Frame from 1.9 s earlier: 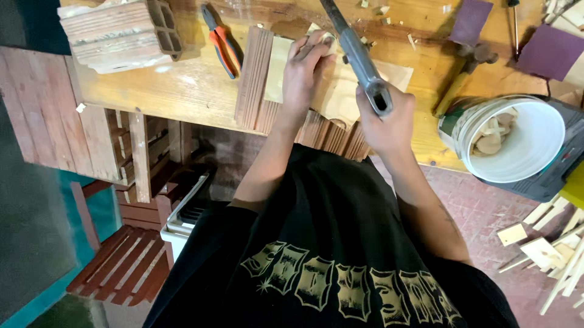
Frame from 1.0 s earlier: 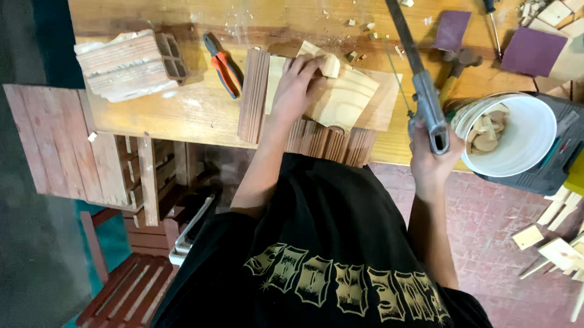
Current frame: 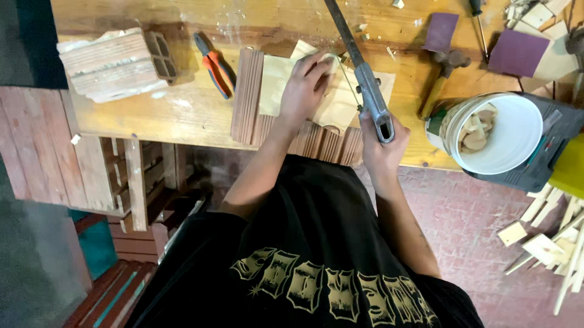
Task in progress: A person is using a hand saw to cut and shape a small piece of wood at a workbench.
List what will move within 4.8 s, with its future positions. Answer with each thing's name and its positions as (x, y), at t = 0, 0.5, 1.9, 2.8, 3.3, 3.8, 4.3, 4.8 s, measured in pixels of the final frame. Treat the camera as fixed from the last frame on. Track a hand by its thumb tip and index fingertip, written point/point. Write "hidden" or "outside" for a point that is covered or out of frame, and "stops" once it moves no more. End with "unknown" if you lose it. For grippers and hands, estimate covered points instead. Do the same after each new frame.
gray metal hacksaw: (361, 69) (364, 63) (349, 36) (347, 40) (378, 55) (378, 67) (382, 73) (350, 85)
small round wood piece: (328, 63) (329, 63) (327, 62) (327, 67) (311, 75) (313, 79) (319, 86) (320, 82)
notched pine board: (330, 91) (330, 91) (330, 91) (331, 94) (326, 99) stops
left hand: (328, 74)/(333, 60) (333, 73)/(330, 58) (331, 73)/(326, 65) (341, 84)/(314, 51) (323, 82)/(303, 68) (315, 94)/(306, 68) (321, 99)/(319, 77) (329, 93)/(319, 75)
right hand: (364, 112)/(372, 135) (369, 109)/(376, 127) (359, 79)/(371, 98) (363, 81)/(378, 103) (385, 99)/(388, 115) (383, 110)/(385, 123) (382, 117)/(386, 131) (357, 127)/(363, 141)

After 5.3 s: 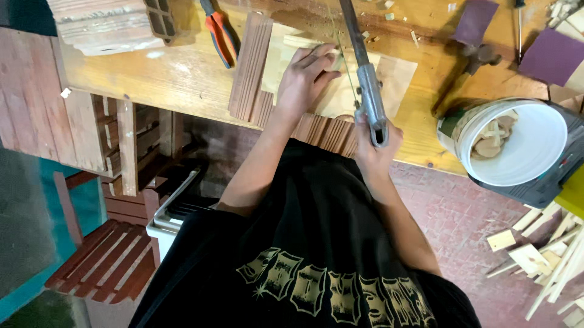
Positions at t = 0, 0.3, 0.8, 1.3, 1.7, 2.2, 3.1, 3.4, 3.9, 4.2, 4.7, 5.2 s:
gray metal hacksaw: (364, 69) (369, 62) (365, 51) (357, 57) (367, 55) (364, 46) (349, 39) (359, 43) (356, 39) (378, 48) (421, 82) (397, 70)
left hand: (339, 74)/(332, 64) (338, 67)/(331, 56) (333, 66)/(330, 64) (336, 69)/(328, 65) (335, 68)/(332, 60) (334, 66)/(329, 61) (332, 64)/(327, 59) (332, 63)/(331, 63) (334, 65)/(327, 61) (317, 67)/(332, 67) (339, 75)/(332, 48) (339, 66)/(335, 52)
right hand: (362, 117)/(369, 140) (362, 109)/(363, 122) (359, 98)/(368, 121) (357, 102)/(363, 123) (360, 101)/(364, 123) (358, 93)/(367, 115) (352, 87)/(357, 105) (359, 89)/(364, 109) (355, 85)/(359, 107) (376, 95)/(379, 116) (412, 130)/(420, 152) (386, 118)/(385, 130)

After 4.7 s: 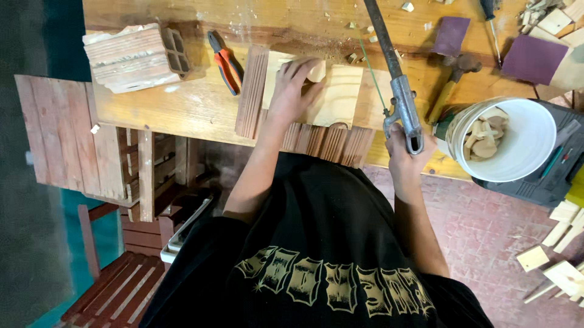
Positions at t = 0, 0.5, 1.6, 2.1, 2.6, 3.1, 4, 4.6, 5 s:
gray metal hacksaw: (398, 80) (374, 71) (352, 64) (334, 42) (334, 41) (337, 44) (322, 41) (337, 37) (337, 40)
left hand: (326, 82)/(318, 60) (327, 76)/(321, 64) (334, 76)/(322, 66) (329, 73)/(322, 66) (328, 72)/(321, 64) (330, 74)/(320, 68) (327, 73)/(319, 68) (331, 70)/(319, 68) (329, 74)/(318, 74)
right hand: (396, 124)/(406, 144) (371, 115)/(372, 127) (356, 109)/(366, 127) (338, 79)/(345, 96) (339, 77)/(350, 97) (343, 87)/(348, 102) (333, 77)/(342, 94) (341, 69)/(350, 89) (348, 78)/(363, 95)

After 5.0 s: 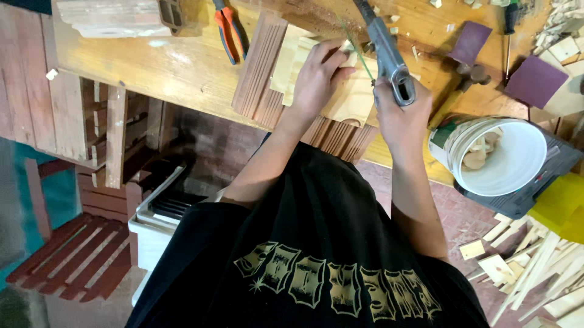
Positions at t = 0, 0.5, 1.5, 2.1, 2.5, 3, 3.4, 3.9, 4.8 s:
gray metal hacksaw: (380, 36) (368, 35) (359, 27) (376, 30) (425, 57) (395, 58) (382, 56) (384, 54) (360, 35)
left hand: (353, 68)/(340, 65) (350, 59)/(344, 54) (348, 68)/(342, 67) (348, 69)/(342, 62) (350, 73)/(351, 43) (348, 68)/(348, 51) (349, 68)/(347, 54) (351, 69)/(349, 52) (350, 70)/(345, 58)
right hand: (381, 81)/(395, 103) (369, 74)/(380, 97) (368, 69)/(384, 87) (384, 75)/(394, 91) (415, 106)/(420, 127) (387, 107)/(388, 121) (377, 107)/(378, 119) (383, 105)/(388, 127) (361, 72)/(375, 96)

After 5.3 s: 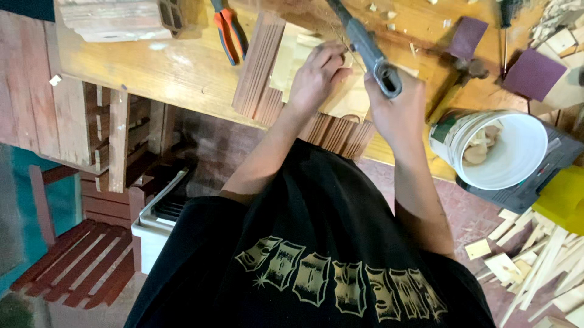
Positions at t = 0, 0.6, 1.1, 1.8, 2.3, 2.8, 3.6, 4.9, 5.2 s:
gray metal hacksaw: (360, 36) (356, 27) (344, 31) (353, 24) (349, 18) (340, 26) (347, 29) (434, 59) (456, 82)
left hand: (353, 70)/(338, 64) (351, 63)/(337, 60) (350, 64)/(338, 65) (349, 64)/(336, 65) (352, 65)/(342, 61) (348, 62)/(337, 64) (349, 61)/(336, 61) (356, 62)/(345, 42) (361, 60)/(355, 46)
right hand: (370, 73)/(389, 95) (362, 64)/(370, 81) (360, 68)/(361, 75) (366, 59)/(386, 82) (360, 54)/(370, 72) (357, 60)/(375, 76) (363, 56)/(382, 75) (420, 104)/(416, 117) (438, 125)/(436, 131)

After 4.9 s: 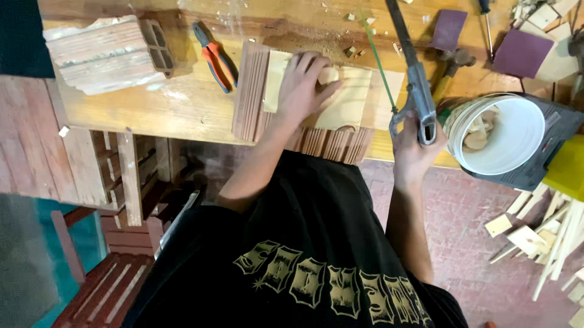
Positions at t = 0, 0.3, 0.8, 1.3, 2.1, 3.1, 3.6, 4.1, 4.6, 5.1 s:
gray metal hacksaw: (415, 69) (440, 87) (441, 97) (421, 100) (377, 81) (394, 89) (382, 94) (384, 87) (389, 86) (371, 82)
small round wood piece: (328, 75) (334, 75) (327, 76) (327, 80) (327, 81) (322, 91) (326, 86) (325, 81) stops
left hand: (343, 80)/(329, 63) (347, 78)/(339, 65) (328, 91)/(333, 62) (344, 91)/(318, 74) (329, 93)/(323, 77) (319, 82)/(324, 75) (331, 100)/(325, 76) (333, 91)/(326, 71) (317, 72)/(316, 64) (320, 90)/(318, 77)
right hand: (409, 112)/(407, 125) (430, 129)/(429, 135) (435, 141)/(443, 158) (419, 146)/(428, 165) (387, 122)/(399, 142) (398, 133)/(408, 153) (390, 137)/(400, 156) (390, 130)/(399, 150) (395, 129)/(403, 149) (381, 124)/(380, 130)

